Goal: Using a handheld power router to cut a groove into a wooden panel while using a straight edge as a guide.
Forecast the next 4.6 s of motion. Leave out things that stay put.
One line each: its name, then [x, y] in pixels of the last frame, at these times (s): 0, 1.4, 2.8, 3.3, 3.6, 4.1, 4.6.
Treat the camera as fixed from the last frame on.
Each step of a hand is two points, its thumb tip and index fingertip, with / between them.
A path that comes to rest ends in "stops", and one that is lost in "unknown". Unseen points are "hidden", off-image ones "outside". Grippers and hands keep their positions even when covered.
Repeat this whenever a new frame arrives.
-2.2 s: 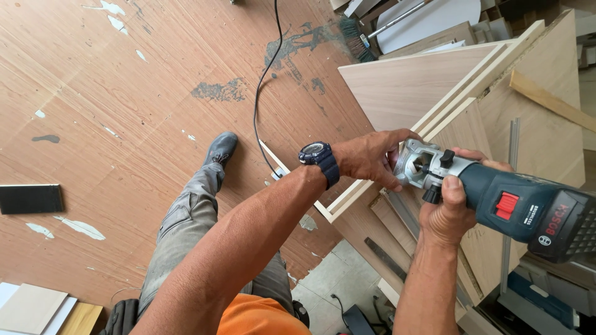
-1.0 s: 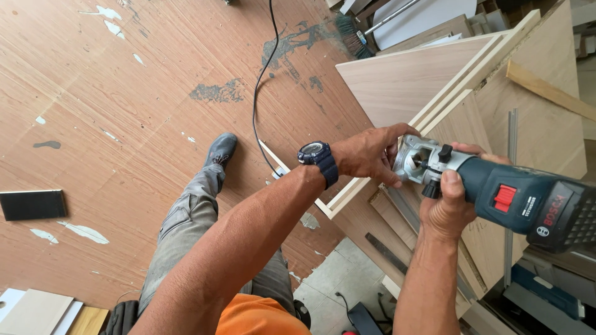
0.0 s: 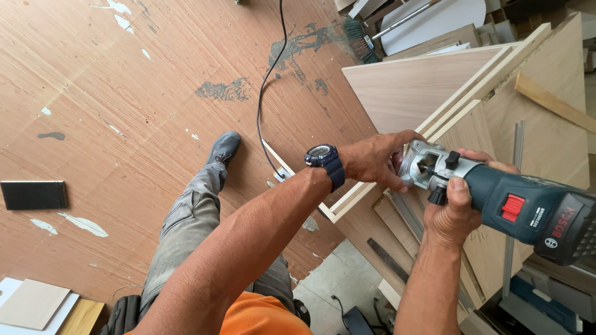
blue Bosch cordless trim router: [503, 198] [567, 319] hidden hidden hidden outside outside
left hand: [405, 191]/[425, 147] [406, 179]/[420, 165] [442, 213]/[452, 211] [452, 299]/[453, 300] [474, 290]/[483, 293] [511, 287]/[526, 289] [489, 314]/[522, 294]
right hand: [457, 180]/[490, 168] [556, 320]/[562, 294] unknown

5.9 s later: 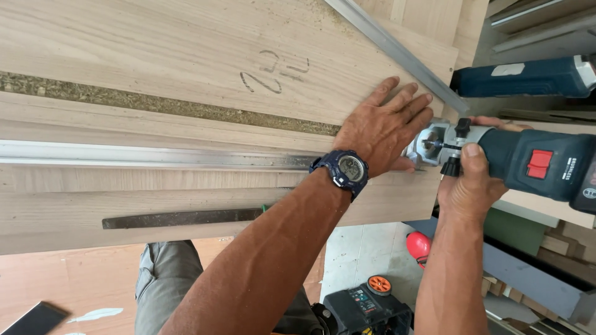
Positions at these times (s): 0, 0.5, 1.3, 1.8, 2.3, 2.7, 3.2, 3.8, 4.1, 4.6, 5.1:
right hand: [469, 145]/[504, 132] [469, 146]/[504, 131] [470, 145]/[505, 131] [474, 146]/[517, 129] [474, 145]/[498, 129] [474, 146]/[521, 128] [475, 145]/[517, 129] [474, 149]/[510, 135] stops

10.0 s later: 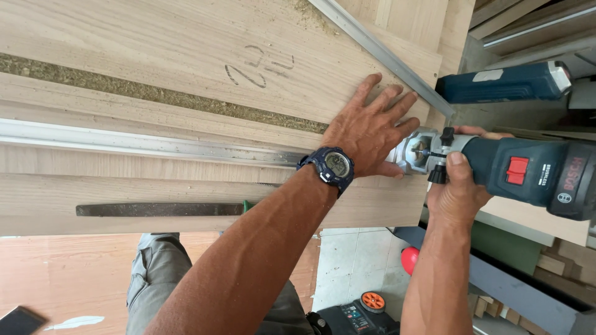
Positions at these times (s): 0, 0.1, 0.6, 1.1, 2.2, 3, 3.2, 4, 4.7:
blue Bosch cordless trim router: [507, 167] [507, 164] [506, 167] [509, 161] [508, 163] [507, 167] [540, 191] outside outside
left hand: [399, 175]/[411, 122] [400, 174]/[413, 120] [400, 177]/[414, 121] [402, 172]/[416, 116] [402, 172]/[418, 116] [403, 184]/[416, 115] [401, 191]/[415, 108] outside/[454, 329] outside
right hand: [454, 154]/[486, 140] [454, 152]/[490, 136] [453, 154]/[486, 142] [456, 148]/[493, 133] [457, 149]/[492, 133] [458, 155]/[493, 139] [495, 181]/[528, 161] outside outside

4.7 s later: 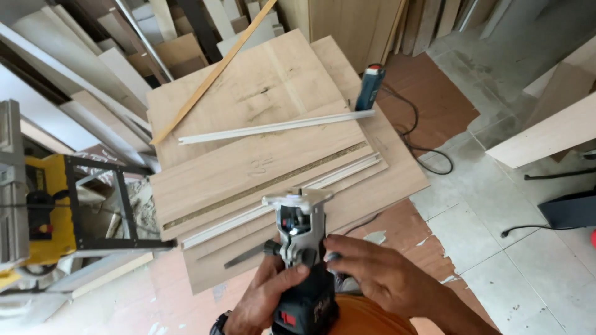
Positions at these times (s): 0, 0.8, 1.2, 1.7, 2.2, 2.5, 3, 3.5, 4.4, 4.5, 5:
blue Bosch cordless trim router: [304, 270] [262, 285] [271, 290] [283, 295] [285, 302] [286, 305] [281, 307] [274, 295] [282, 296] [284, 297] [283, 302]
left hand: [304, 265]/[310, 239] [251, 266]/[258, 234] [263, 274]/[263, 235] [291, 287]/[293, 258] [293, 293]/[296, 271] [297, 299]/[297, 276] [292, 299]/[295, 273] [263, 305]/[255, 279] [280, 306]/[281, 274] [286, 310]/[277, 276] [302, 311]/[288, 269]
right hand: [352, 272]/[330, 262] [282, 312]/[291, 295] [284, 322]/[303, 293] [311, 276]/[323, 287] [312, 271]/[314, 267] [314, 284]/[323, 303] [297, 303]/[299, 281] [261, 317]/[260, 298] [264, 311]/[267, 300] [265, 313]/[268, 300] [312, 320]/[313, 288]

